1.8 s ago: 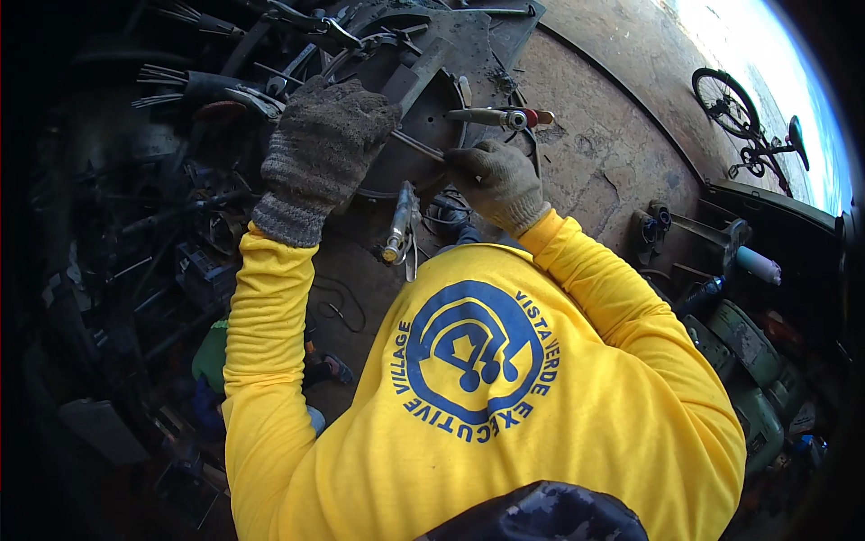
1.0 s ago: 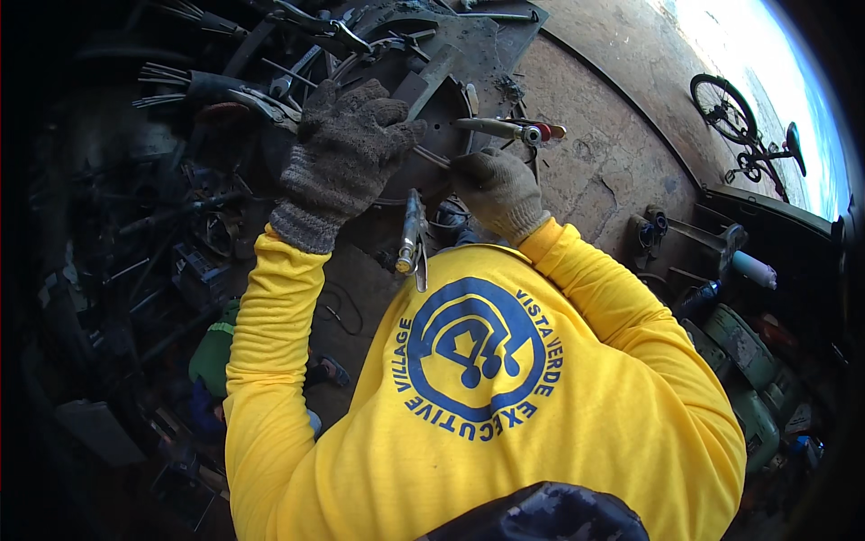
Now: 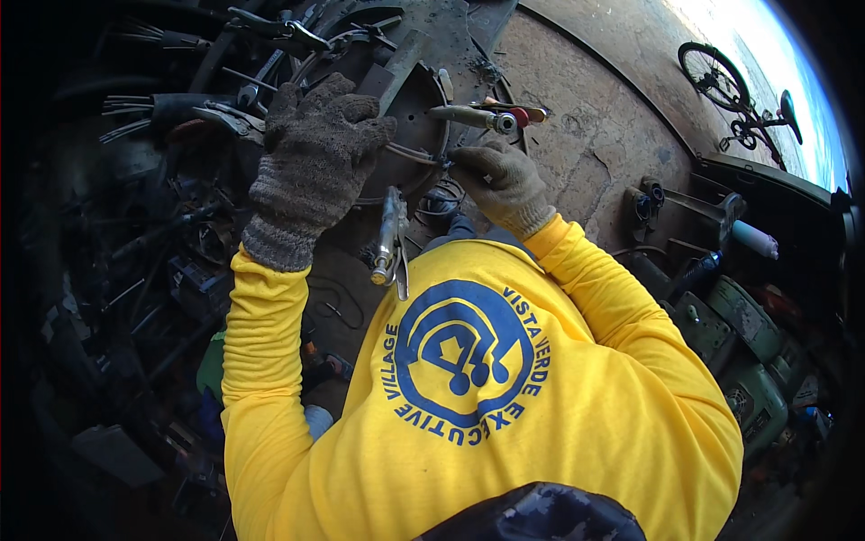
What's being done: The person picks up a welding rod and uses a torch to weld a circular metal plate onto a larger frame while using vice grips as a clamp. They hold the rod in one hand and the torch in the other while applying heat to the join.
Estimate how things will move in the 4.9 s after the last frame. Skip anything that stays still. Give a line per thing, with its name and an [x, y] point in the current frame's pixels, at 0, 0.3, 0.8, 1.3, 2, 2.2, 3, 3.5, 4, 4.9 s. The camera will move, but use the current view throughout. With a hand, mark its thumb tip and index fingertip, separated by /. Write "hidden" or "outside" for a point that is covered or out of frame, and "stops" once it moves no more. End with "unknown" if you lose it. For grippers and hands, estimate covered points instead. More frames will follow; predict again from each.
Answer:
thin curved metal rod: [391, 146] [393, 147] [401, 148] [305, 109] [301, 111] stops
left hand: [375, 148]/[386, 125] [373, 149]/[386, 124] [380, 151]/[393, 124] [402, 164]/[423, 132] [395, 161]/[419, 135] [392, 162]/[420, 133] [392, 159]/[416, 134] stops
right hand: [457, 174]/[454, 159] [443, 171]/[438, 158] [442, 170]/[438, 161] [439, 173]/[436, 159] [445, 171]/[443, 151] [467, 166]/[468, 145] [443, 171]/[439, 161] [443, 170]/[440, 160] [512, 160]/[514, 145] [458, 174]/[455, 158]

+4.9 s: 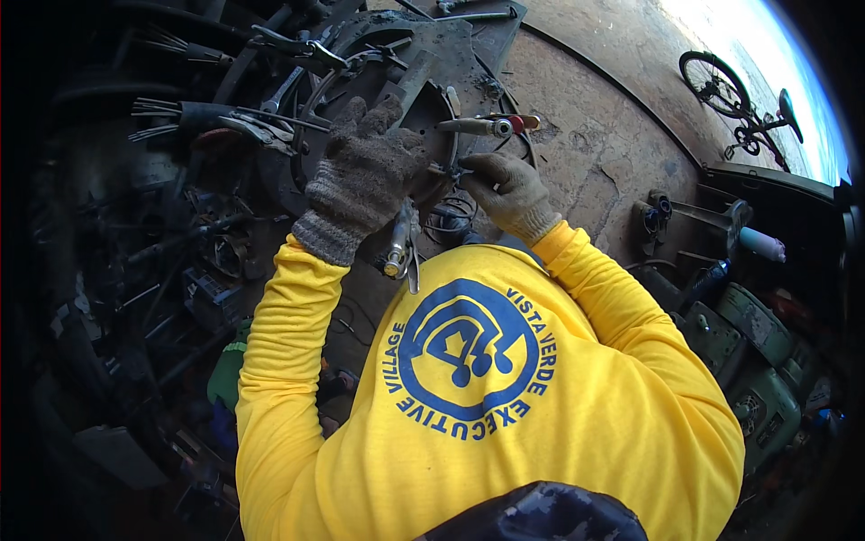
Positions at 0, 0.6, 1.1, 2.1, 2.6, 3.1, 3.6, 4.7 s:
thin curved metal rod: [322, 128] [394, 154] [224, 143] outside [377, 23] [370, 35] [359, 41] [360, 37]
left hand: [408, 166]/[424, 148] [380, 152]/[395, 129] [89, 176]/[83, 143] [339, 26]/[326, 9] [346, 119]/[314, 99] [342, 112]/[317, 109] [344, 104]/[321, 106] [343, 99]/[326, 101]
right hand: [466, 185]/[464, 170] [472, 182]/[468, 166] [478, 179]/[476, 165] [508, 33]/[487, 33] [474, 32]/[463, 35] [459, 37]/[447, 39] [445, 34]/[435, 39] [452, 36]/[442, 41]

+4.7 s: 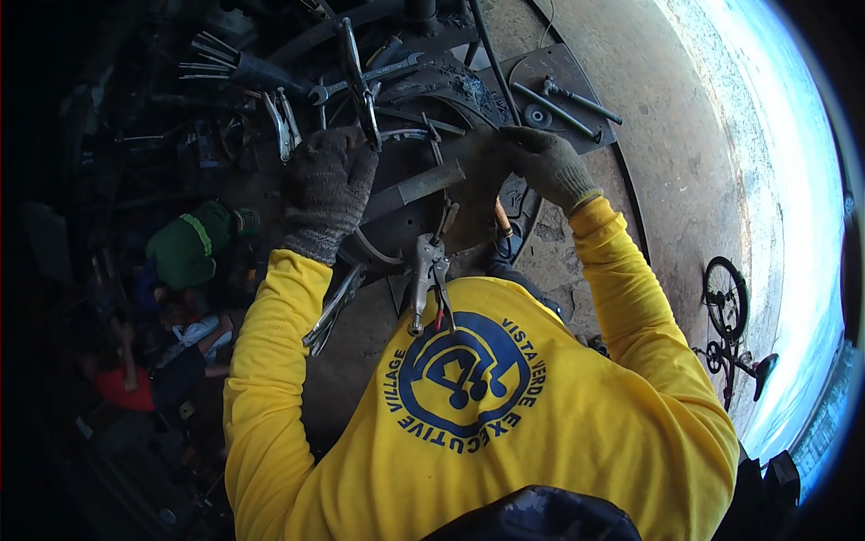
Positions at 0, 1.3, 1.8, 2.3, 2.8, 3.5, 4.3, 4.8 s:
thin curved metal rod: [430, 93] [441, 99] [443, 98] [461, 79] [431, 210] [285, 212] [363, 183] [384, 233]
left hand: [370, 150]/[358, 140] [373, 152]/[357, 138] [375, 154]/[358, 141] [379, 151]/[365, 135] [388, 222]/[403, 188] [313, 225]/[332, 204] [372, 254]/[374, 235] [364, 227]/[388, 224]
right hand: [508, 147]/[501, 138] [512, 147]/[478, 153] [514, 145]/[505, 151] [554, 138]/[549, 144] [511, 242]/[502, 206] [350, 317]/[341, 296] [402, 284]/[408, 275] [405, 265]/[411, 253]

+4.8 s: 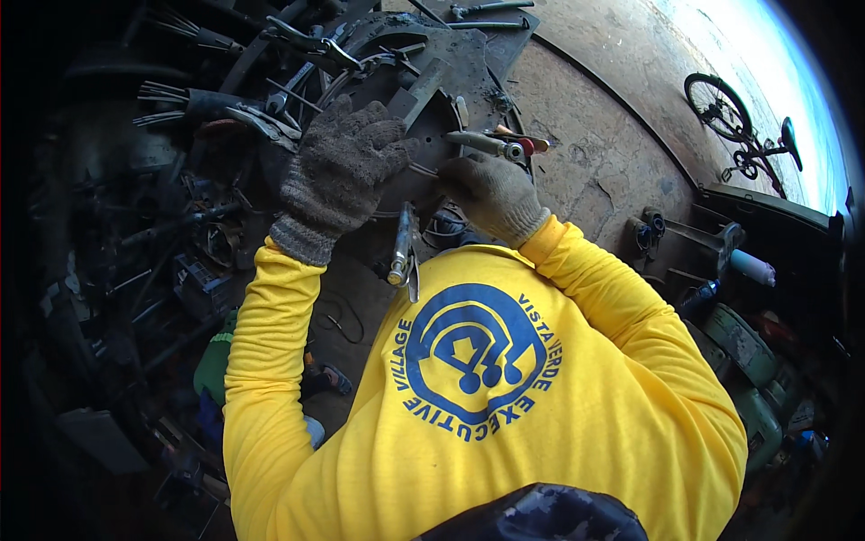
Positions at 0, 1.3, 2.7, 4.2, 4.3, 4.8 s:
thin curved metal rod: [409, 165] [423, 166] [393, 152] stops
left hand: [388, 164]/[409, 144] [402, 166]/[418, 146] [374, 153]/[389, 131] stops

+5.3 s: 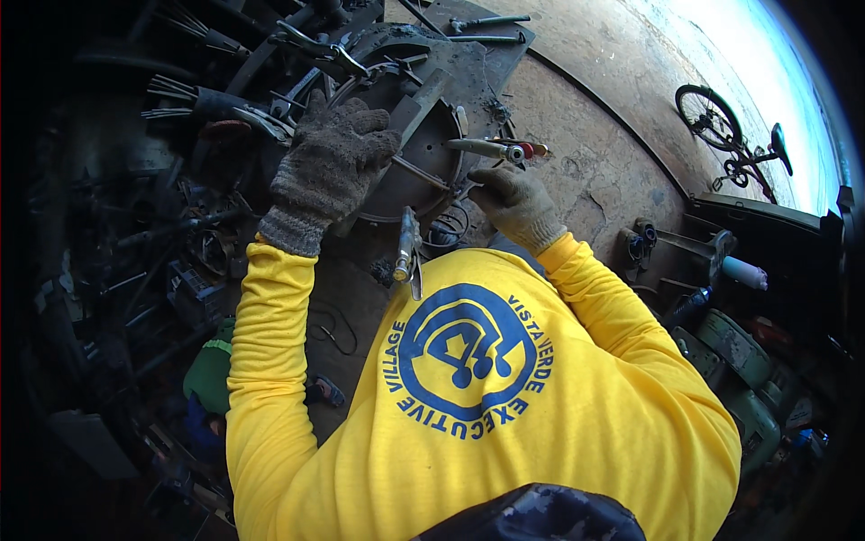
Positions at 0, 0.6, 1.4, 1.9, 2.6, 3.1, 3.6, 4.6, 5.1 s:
thin curved metal rod: [396, 159] [396, 159] [411, 168] [409, 168] [395, 174] [411, 170] [426, 170] [424, 172] [308, 111]
right hand: [475, 194]/[473, 180] [451, 194]/[449, 185] [451, 193]/[451, 173] [486, 199]/[488, 178] [443, 195]/[457, 166] [447, 190]/[462, 169] [457, 187]/[467, 175] [457, 189]/[470, 173] [451, 190]/[461, 169]

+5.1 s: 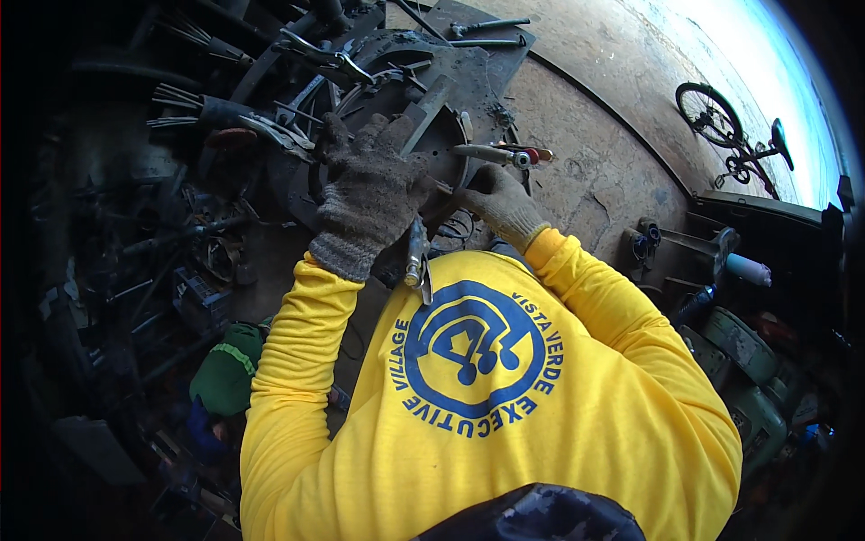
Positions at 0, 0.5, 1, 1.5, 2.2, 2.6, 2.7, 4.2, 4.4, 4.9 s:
right hand: [457, 196]/[466, 174] [463, 193]/[465, 183] [454, 195]/[461, 169] [454, 192]/[460, 179] [465, 201]/[462, 186] [455, 203]/[450, 193] [455, 203]/[450, 194] [464, 203]/[460, 189] [457, 207]/[453, 195] [451, 208]/[451, 196]

